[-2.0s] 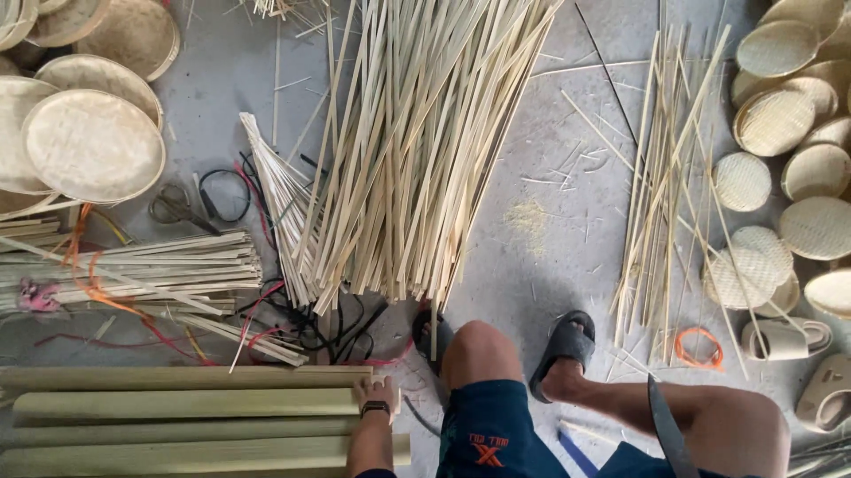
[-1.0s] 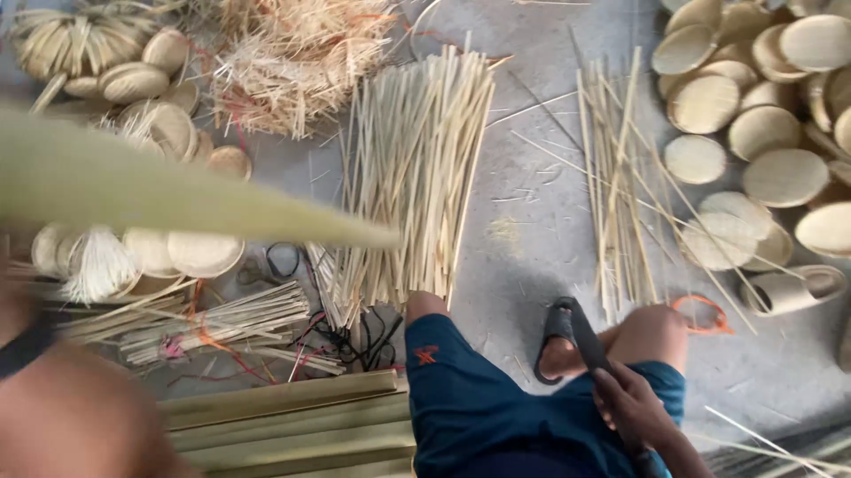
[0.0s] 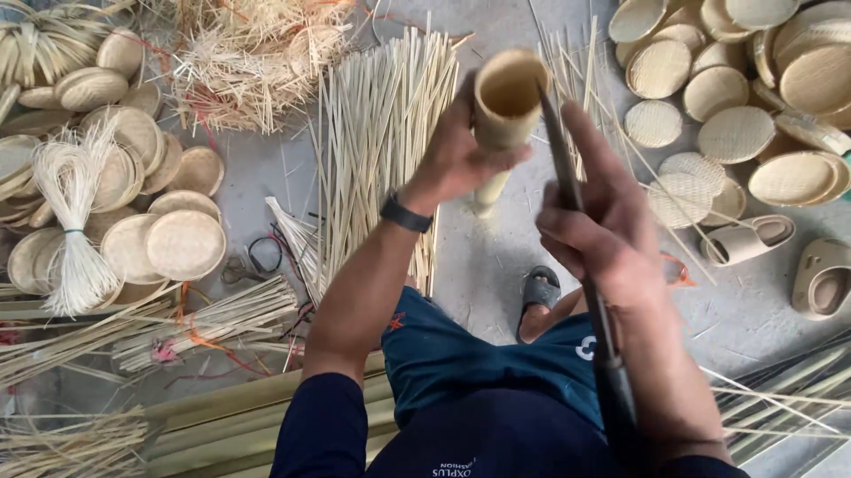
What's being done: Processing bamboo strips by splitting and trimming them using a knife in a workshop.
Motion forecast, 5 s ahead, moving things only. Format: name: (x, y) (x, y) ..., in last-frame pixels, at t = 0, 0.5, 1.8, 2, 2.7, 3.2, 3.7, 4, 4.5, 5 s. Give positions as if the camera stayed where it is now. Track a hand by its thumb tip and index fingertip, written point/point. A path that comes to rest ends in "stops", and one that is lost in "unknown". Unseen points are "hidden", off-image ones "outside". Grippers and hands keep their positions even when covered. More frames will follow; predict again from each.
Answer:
long knife with black handle: (594, 299) (557, 297) (533, 273) (528, 280) (532, 293) (528, 282) (519, 294) (528, 306) (528, 285) (518, 293)
green bamboo tube section: (501, 133) (490, 126) (483, 147) (476, 148) (466, 150) (462, 150) (464, 157) stops
left hand: (534, 156)/(507, 70) (489, 175)/(471, 77) (488, 173)/(477, 156) (481, 173)/(471, 155) (471, 180)/(456, 160) (466, 187)/(456, 170) (468, 189)/(460, 171) (464, 193)/(452, 182) (455, 191)/(456, 174) (463, 193)/(457, 177)
right hand: (546, 227)/(565, 113) (508, 219)/(518, 148) (501, 229)/(535, 121) (491, 232)/(528, 122) (490, 242)/(518, 126) (489, 244)/(503, 140) (484, 249)/(510, 138) (487, 259)/(512, 138) (487, 249)/(494, 148) (483, 253)/(510, 142)

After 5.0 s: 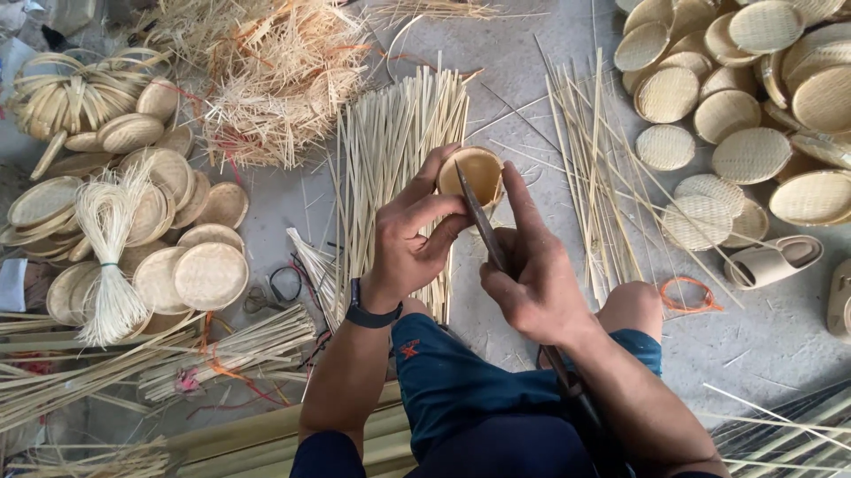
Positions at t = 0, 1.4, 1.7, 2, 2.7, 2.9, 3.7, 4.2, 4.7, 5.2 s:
green bamboo tube section: (473, 186) (462, 187) (454, 188) (466, 190) (455, 185) (462, 188) (459, 186) (468, 194) stops
left hand: (476, 219)/(469, 204) (471, 222)/(464, 211) (462, 219)/(459, 205) (474, 225)/(465, 207) (459, 217)/(454, 205) (470, 219)/(460, 204) (462, 220)/(452, 207) (470, 227)/(464, 212) (466, 228)/(456, 215) (473, 230)/(464, 211)
right hand: (498, 278)/(521, 168) (494, 276)/(502, 179) (498, 280)/(505, 186) (496, 285)/(514, 177) (493, 269)/(504, 194) (501, 287)/(509, 178) (492, 267)/(506, 188) (497, 287)/(513, 179) (490, 272)/(499, 193) (494, 292)/(512, 182)

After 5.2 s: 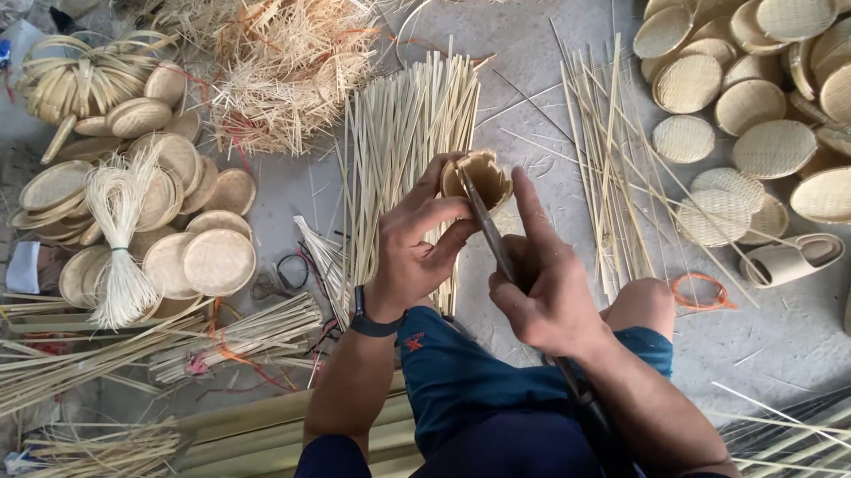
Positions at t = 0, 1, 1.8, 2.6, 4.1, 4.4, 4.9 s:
left hand: (485, 224)/(477, 205) (477, 220)/(471, 206) (471, 211)/(462, 202) (478, 225)/(472, 207) (477, 219)/(472, 198) stops
right hand: (505, 287)/(526, 174) (505, 286)/(517, 176) (497, 273)/(507, 181) (502, 288)/(517, 174) (501, 283)/(519, 167) (501, 284)/(516, 167) (498, 273)/(512, 187)

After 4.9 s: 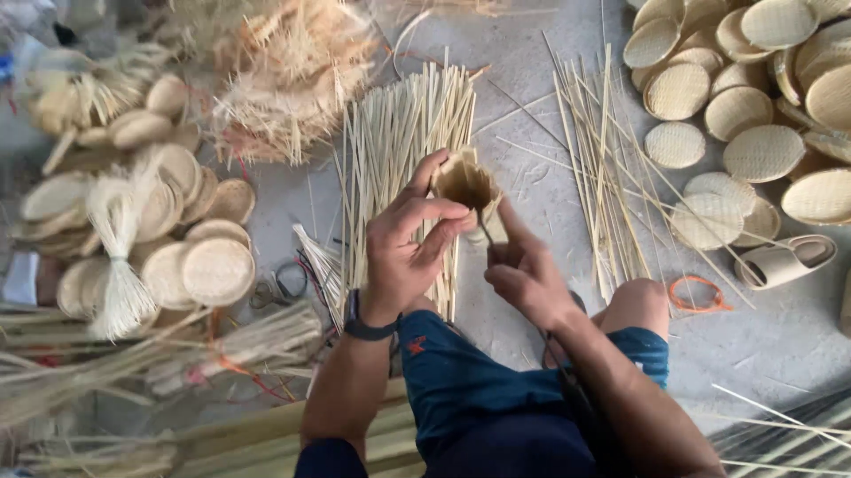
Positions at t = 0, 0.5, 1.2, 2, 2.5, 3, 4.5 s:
green bamboo tube section: (468, 189) (466, 188) (465, 191) (464, 189) (466, 194) (462, 179) (440, 182)
left hand: (471, 218)/(461, 210) (472, 219)/(460, 201) (467, 220)/(461, 205) (469, 217)/(453, 197) (467, 225)/(456, 206) (463, 204)/(453, 193) (448, 205)/(438, 193)
right hand: (493, 277)/(506, 192) (499, 285)/(510, 174) (498, 290)/(506, 172) (501, 285)/(509, 168) (498, 291)/(507, 173) (495, 268)/(504, 191) (479, 275)/(479, 220)

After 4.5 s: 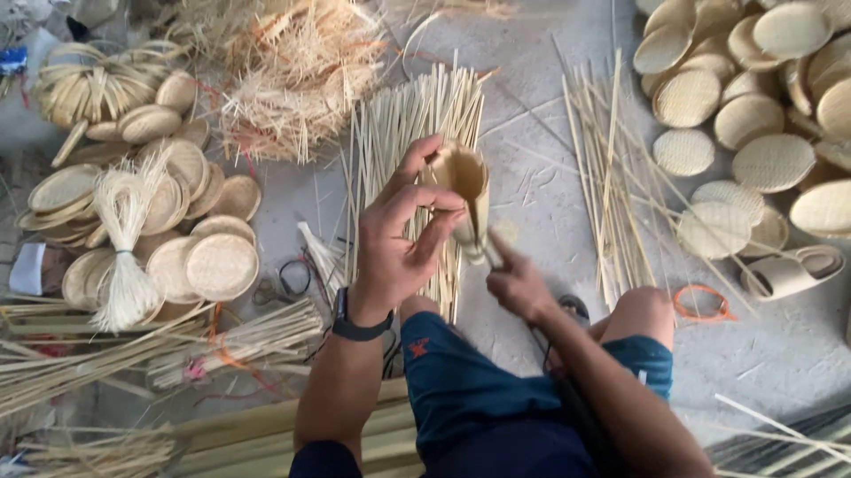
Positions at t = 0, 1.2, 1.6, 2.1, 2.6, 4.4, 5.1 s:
long knife with black handle: (549, 345) (584, 330) (566, 401) (547, 347) (545, 293) (520, 440) (520, 440)
green bamboo tube section: (461, 189) (221, 279) (248, 188) (428, 167) (404, 187) (444, 156) (515, 178)
left hand: (468, 212)/(459, 199) outside (169, 155)/(171, 153) (450, 147)/(406, 125) (421, 168)/(394, 151) (394, 108)/(385, 86) (560, 177)/(576, 121)
right hand: (492, 283)/(493, 228) (556, 309)/(552, 265) (456, 380)/(454, 339) (475, 243)/(482, 238) (488, 288)/(519, 303) (587, 231)/(586, 215) (514, 197)/(523, 182)

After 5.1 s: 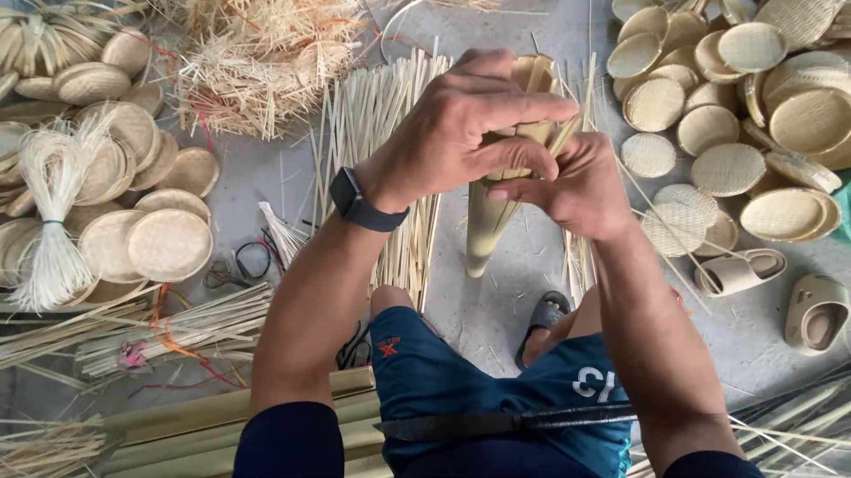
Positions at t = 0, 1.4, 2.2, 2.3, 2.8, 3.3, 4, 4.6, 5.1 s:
green bamboo tube section: (505, 166) (510, 190) (538, 218) (489, 194) (485, 189) (531, 178) (512, 152) (610, 190) (644, 220)
single flat bamboo slat: hidden hidden hidden hidden hidden (407, 169) (429, 167) (385, 164) (241, 240)
left hand: (551, 164)/(571, 109) (492, 177)/(439, 158) (461, 166)/(382, 75) (504, 165)/(416, 90) (479, 176)/(469, 151) (430, 161)/(425, 150) (448, 210)/(442, 199) (414, 192)/(411, 182) (349, 231)/(359, 230)
right hand: (500, 186)/(510, 171) (493, 198)/(503, 183) (501, 214)/(529, 156) (471, 214)/(490, 153) (472, 192)/(475, 155) (524, 185)/(530, 150) (484, 155)/(497, 134) (583, 164)/(610, 159) (659, 183)/(685, 188)

